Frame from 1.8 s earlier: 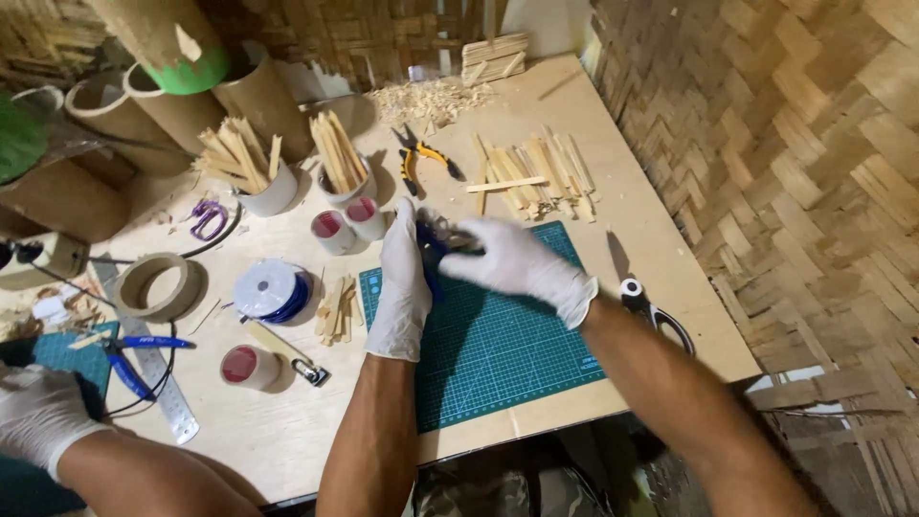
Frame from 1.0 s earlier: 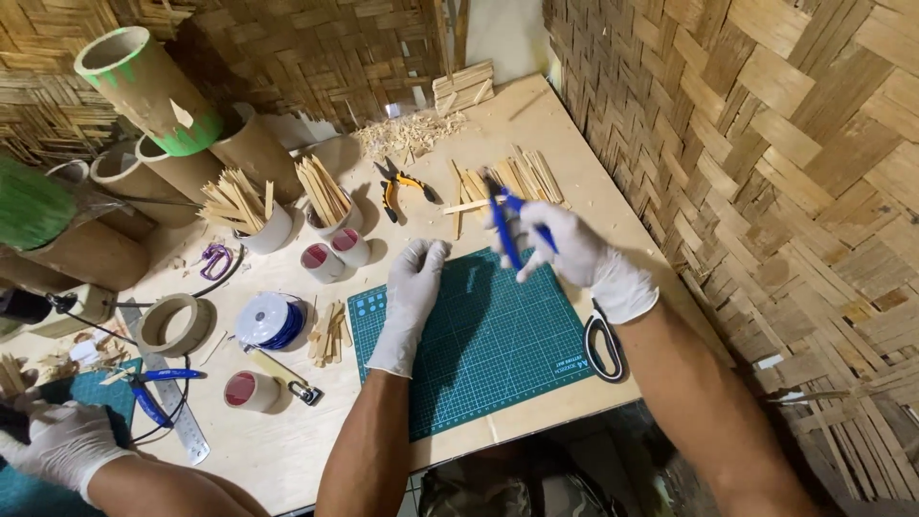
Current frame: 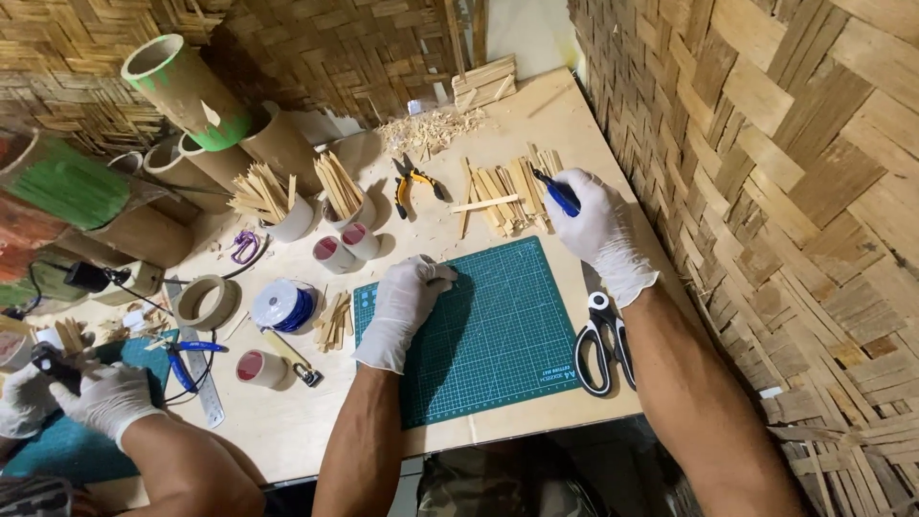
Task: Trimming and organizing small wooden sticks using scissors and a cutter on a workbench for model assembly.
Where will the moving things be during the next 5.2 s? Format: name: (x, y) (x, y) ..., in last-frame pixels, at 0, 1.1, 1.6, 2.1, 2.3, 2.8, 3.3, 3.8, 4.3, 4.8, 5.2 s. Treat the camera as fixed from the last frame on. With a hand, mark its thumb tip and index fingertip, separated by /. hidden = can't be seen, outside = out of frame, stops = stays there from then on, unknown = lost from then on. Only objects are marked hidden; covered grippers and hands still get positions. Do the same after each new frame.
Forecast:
blue-handled cutters: (559, 194) (568, 187) (564, 187) (556, 198) (542, 212) (573, 193) (538, 218) (567, 198) (559, 194) (506, 235) (506, 237)
flat wooden stick: (485, 203) (501, 197) (480, 230) (453, 273) (453, 274) (439, 273) (438, 265) (460, 261) (514, 171) (466, 205) (465, 206)
flat wooden stick: hidden hidden hidden hidden hidden hidden hidden hidden hidden (469, 244) (459, 271)
left hand: (449, 283)/(453, 277) (481, 207)/(482, 208) (469, 211)/(465, 209) (461, 270)/(450, 258) (461, 270)/(453, 255) (434, 253)/(438, 234) (433, 246)/(433, 231) (436, 244)/(443, 253) (485, 184)/(462, 173) (460, 223)/(464, 224) (459, 261)/(457, 257)
right hand: (546, 197)/(552, 185) (556, 190)/(564, 178) (550, 189)/(556, 181) (537, 208)/(545, 195) (526, 222)/(530, 207) (558, 203)/(563, 189) (537, 235)/(546, 217) (555, 213)/(557, 200) (548, 208)/(545, 199) (489, 249)/(485, 238) (487, 250)/(484, 236)

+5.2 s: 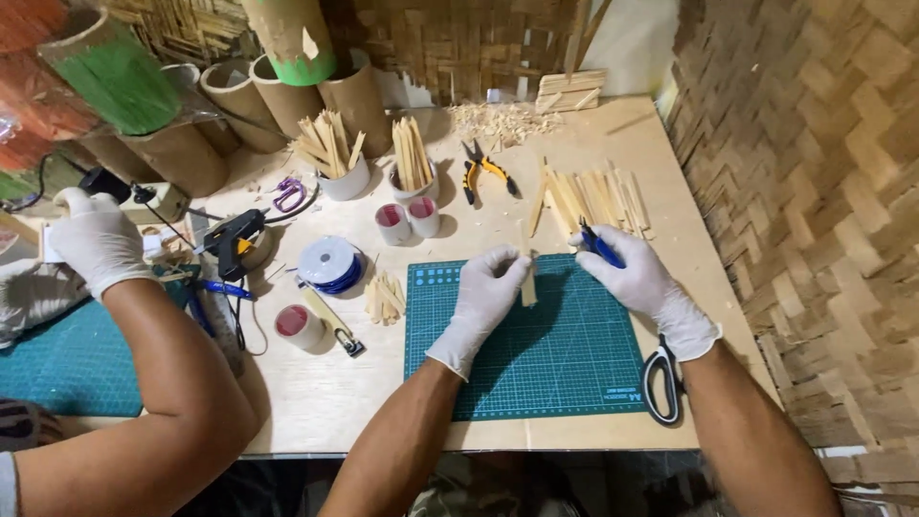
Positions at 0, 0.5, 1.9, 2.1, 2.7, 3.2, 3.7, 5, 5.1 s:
blue-handled cutters: (599, 247) (589, 239) (568, 339) stops
flat wooden stick: (566, 205) (554, 204) (534, 269) (542, 274) (544, 265) (545, 268) (544, 267) (535, 276) (537, 282)
flat wooden stick: (527, 270) (526, 236) (527, 235) (528, 237) (524, 277) (525, 278) (525, 279) hidden hidden
left hand: (531, 260)/(527, 256) (525, 249)/(534, 255) (522, 251)/(532, 250) (521, 257)/(519, 245) (392, 273)/(384, 262) (379, 283)/(387, 286) (382, 279)/(390, 278) (532, 266)/(527, 249) (532, 267)/(531, 261)
right hand: (573, 255)/(572, 241) (561, 253)/(564, 244) (540, 228)/(544, 209) (541, 233)/(543, 214) (547, 235)/(548, 225) (548, 235)/(549, 226) (548, 236)/(547, 224) (535, 244)/(532, 229) (536, 242)/(532, 228)

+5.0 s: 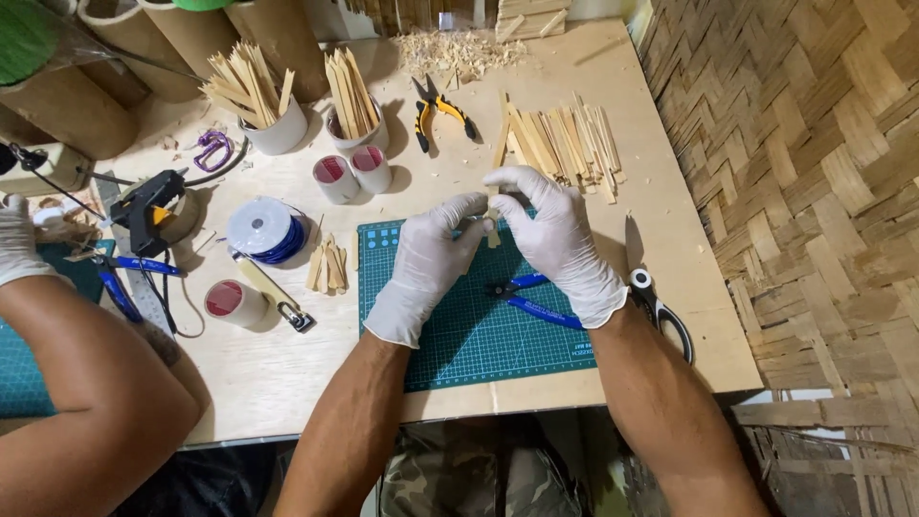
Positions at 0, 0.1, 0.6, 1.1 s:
flat wooden stick: (492, 233) (495, 239) (476, 251) (474, 248)
left hand: (491, 220)/(484, 201) (491, 221)/(490, 214) (450, 189)/(448, 192) (467, 199)/(459, 173)
right hand: (491, 195)/(487, 179) (492, 193)/(486, 178) (474, 209)/(477, 198) (468, 207)/(468, 198)

